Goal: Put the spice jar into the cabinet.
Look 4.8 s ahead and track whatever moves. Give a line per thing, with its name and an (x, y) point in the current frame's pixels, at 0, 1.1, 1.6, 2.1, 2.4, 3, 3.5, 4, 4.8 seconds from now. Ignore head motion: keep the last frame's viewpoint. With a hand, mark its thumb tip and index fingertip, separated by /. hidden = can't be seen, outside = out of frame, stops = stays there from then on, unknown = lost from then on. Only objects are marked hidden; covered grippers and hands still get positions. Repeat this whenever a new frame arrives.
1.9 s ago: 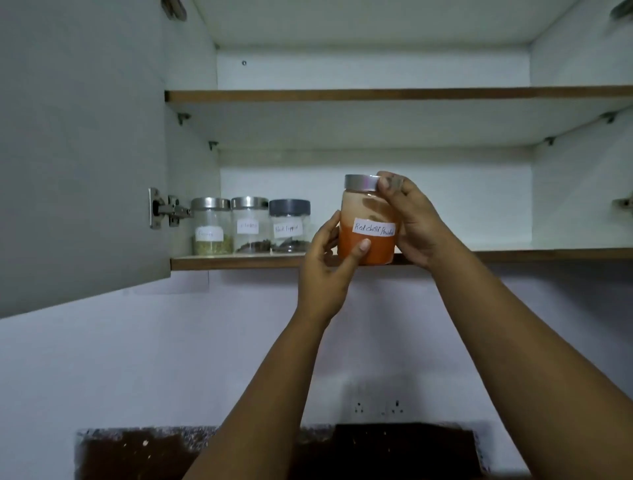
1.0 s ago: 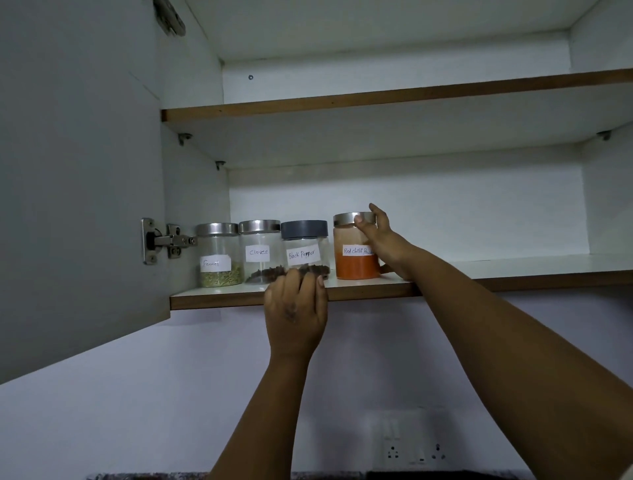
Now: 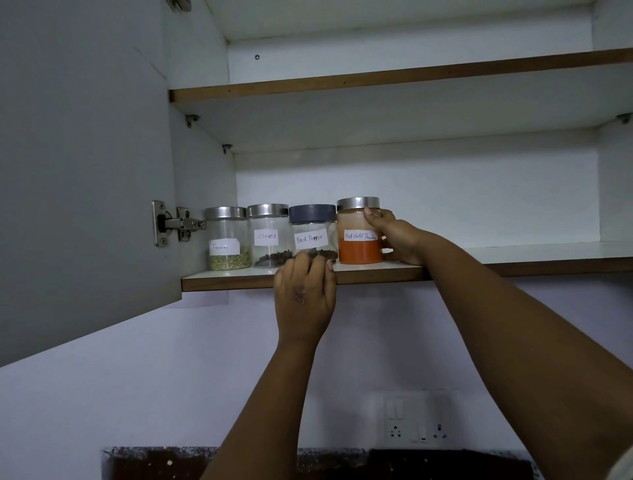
left hand: (322, 262)/(318, 269) (322, 262)/(319, 267) (322, 263)/(319, 267) (322, 263)/(321, 270) (325, 292)/(319, 264) outside outside outside outside
right hand: (363, 211)/(369, 213) (365, 211)/(370, 213) (367, 210)/(389, 209) (372, 238)/(407, 217) (386, 288)/(405, 252) outside outside outside outside

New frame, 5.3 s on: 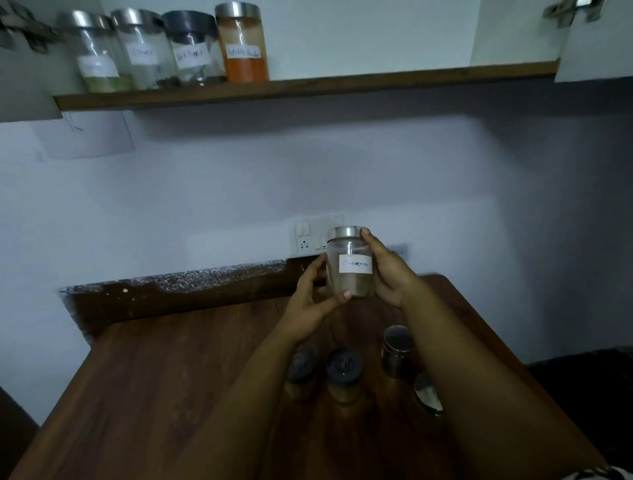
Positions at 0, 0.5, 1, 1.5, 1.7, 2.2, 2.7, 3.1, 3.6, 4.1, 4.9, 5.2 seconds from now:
cinnamon jar with silver lid: (350, 262) (315, 142) outside (298, 43) (293, 47) (290, 47) stops
cinnamon jar with silver lid: (427, 400) (427, 400) (427, 400) (427, 400) (427, 400) (427, 400) (427, 400) (427, 400) (427, 400) (427, 400) (429, 413) (403, 402)
left hand: (352, 293)/(327, 254) (316, 177)/(286, 126) (313, 44)/outside (261, 73)/(257, 85) (258, 73)/(256, 87) (259, 71)/(257, 85) (262, 73)/(257, 86) (260, 71)/(257, 87) (265, 88)/(253, 83) (316, 221)/(290, 198) (393, 457)/(353, 409) (358, 409)/(402, 434)
right hand: (361, 230)/(342, 242) (328, 96)/(318, 104) outside (296, 6)/outside (290, 10)/(299, 4) (295, 6)/(306, 1) (295, 8)/(304, 16) (301, 6)/(309, 19) (308, 89)/(318, 66) (341, 250)/(352, 240) (421, 413)/(423, 374) (414, 387)/(401, 352)

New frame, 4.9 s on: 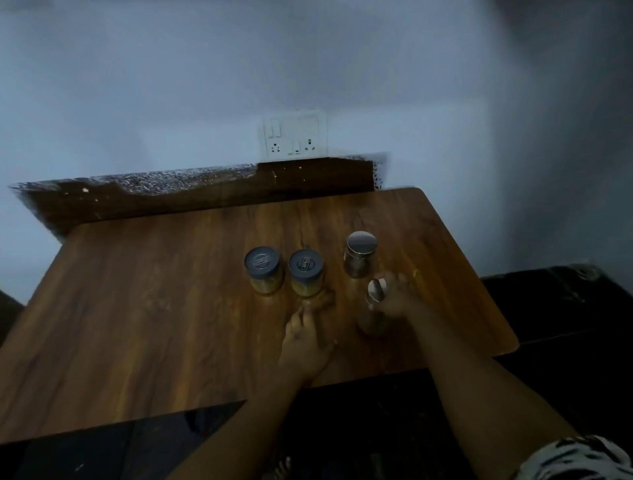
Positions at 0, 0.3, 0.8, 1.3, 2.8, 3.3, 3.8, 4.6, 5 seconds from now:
cinnamon jar with silver lid: (376, 306) (346, 294) (362, 266) (375, 254) (305, 117) outside outside outside outside
left hand: (337, 337)/(307, 301) (307, 299)/(347, 320) (367, 293)/(340, 261) (351, 265)/(353, 254) (305, 154)/(278, 102) outside outside outside outside
right hand: (368, 305)/(377, 275) (356, 279)/(350, 249) (367, 231)/(361, 232) (395, 212)/(356, 230) (312, 165)/(322, 98) outside outside outside outside

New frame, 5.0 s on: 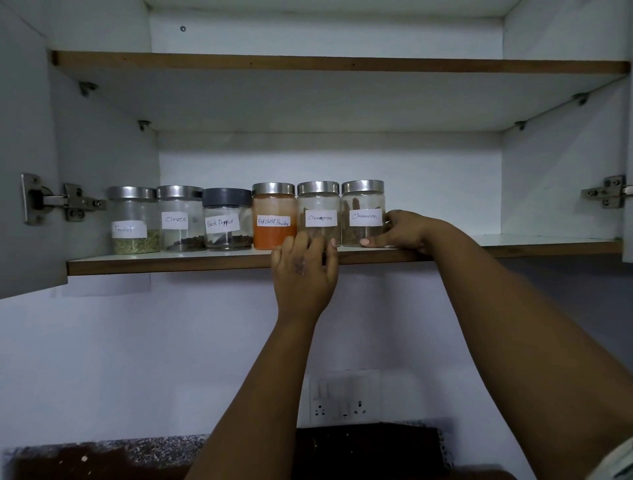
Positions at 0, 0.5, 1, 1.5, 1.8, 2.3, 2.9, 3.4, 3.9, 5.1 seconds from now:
garam masala jar with grey lid: outside outside outside outside outside outside outside outside outside (462, 197)
left hand: (326, 241)/(321, 251) (326, 242)/(321, 252) (326, 245)/(321, 254) (286, 459)/(281, 421) outside outside outside outside outside (476, 231)/(430, 181)
right hand: (360, 245)/(368, 228) (361, 244)/(372, 230) (381, 233)/(396, 217) (364, 455)/(383, 409) outside outside outside outside outside (476, 224)/(467, 189)

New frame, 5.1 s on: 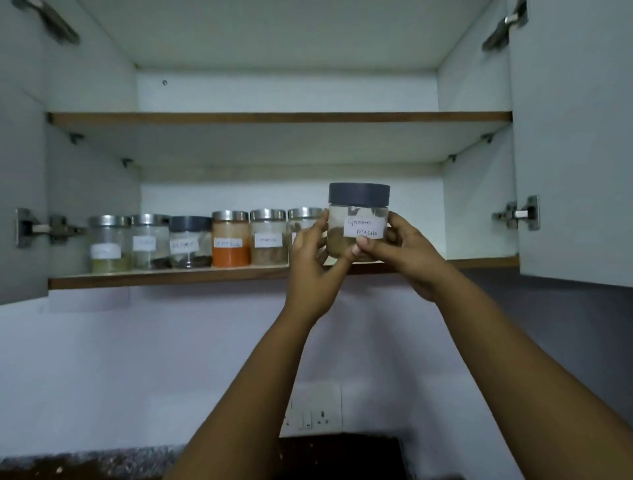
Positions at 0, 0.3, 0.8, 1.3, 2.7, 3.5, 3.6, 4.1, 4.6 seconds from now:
garam masala jar with grey lid: (358, 222) (356, 233) (345, 235) (345, 236) hidden hidden hidden hidden hidden
left hand: (358, 248)/(329, 210) (325, 245)/(317, 234) (310, 258)/(305, 267) (310, 258)/(302, 267) outside outside outside outside outside
right hand: (354, 242)/(363, 215) (351, 249)/(368, 229) (339, 258)/(360, 236) (339, 261)/(355, 246) outside outside outside outside outside/(377, 476)

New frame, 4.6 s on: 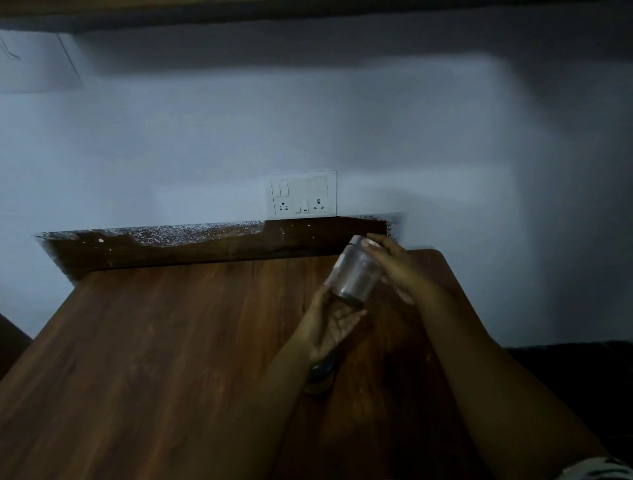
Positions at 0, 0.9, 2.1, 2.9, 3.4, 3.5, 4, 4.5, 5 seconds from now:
black pepper jar with silver lid: (357, 270) (337, 262) (290, 103) outside outside outside outside outside outside
left hand: (335, 285)/(348, 292) (334, 275)/(320, 258) (289, 137)/(278, 105) outside outside outside outside outside outside
right hand: (361, 244)/(362, 238) (361, 229)/(344, 240) (294, 128)/(322, 103) outside outside outside outside outside outside

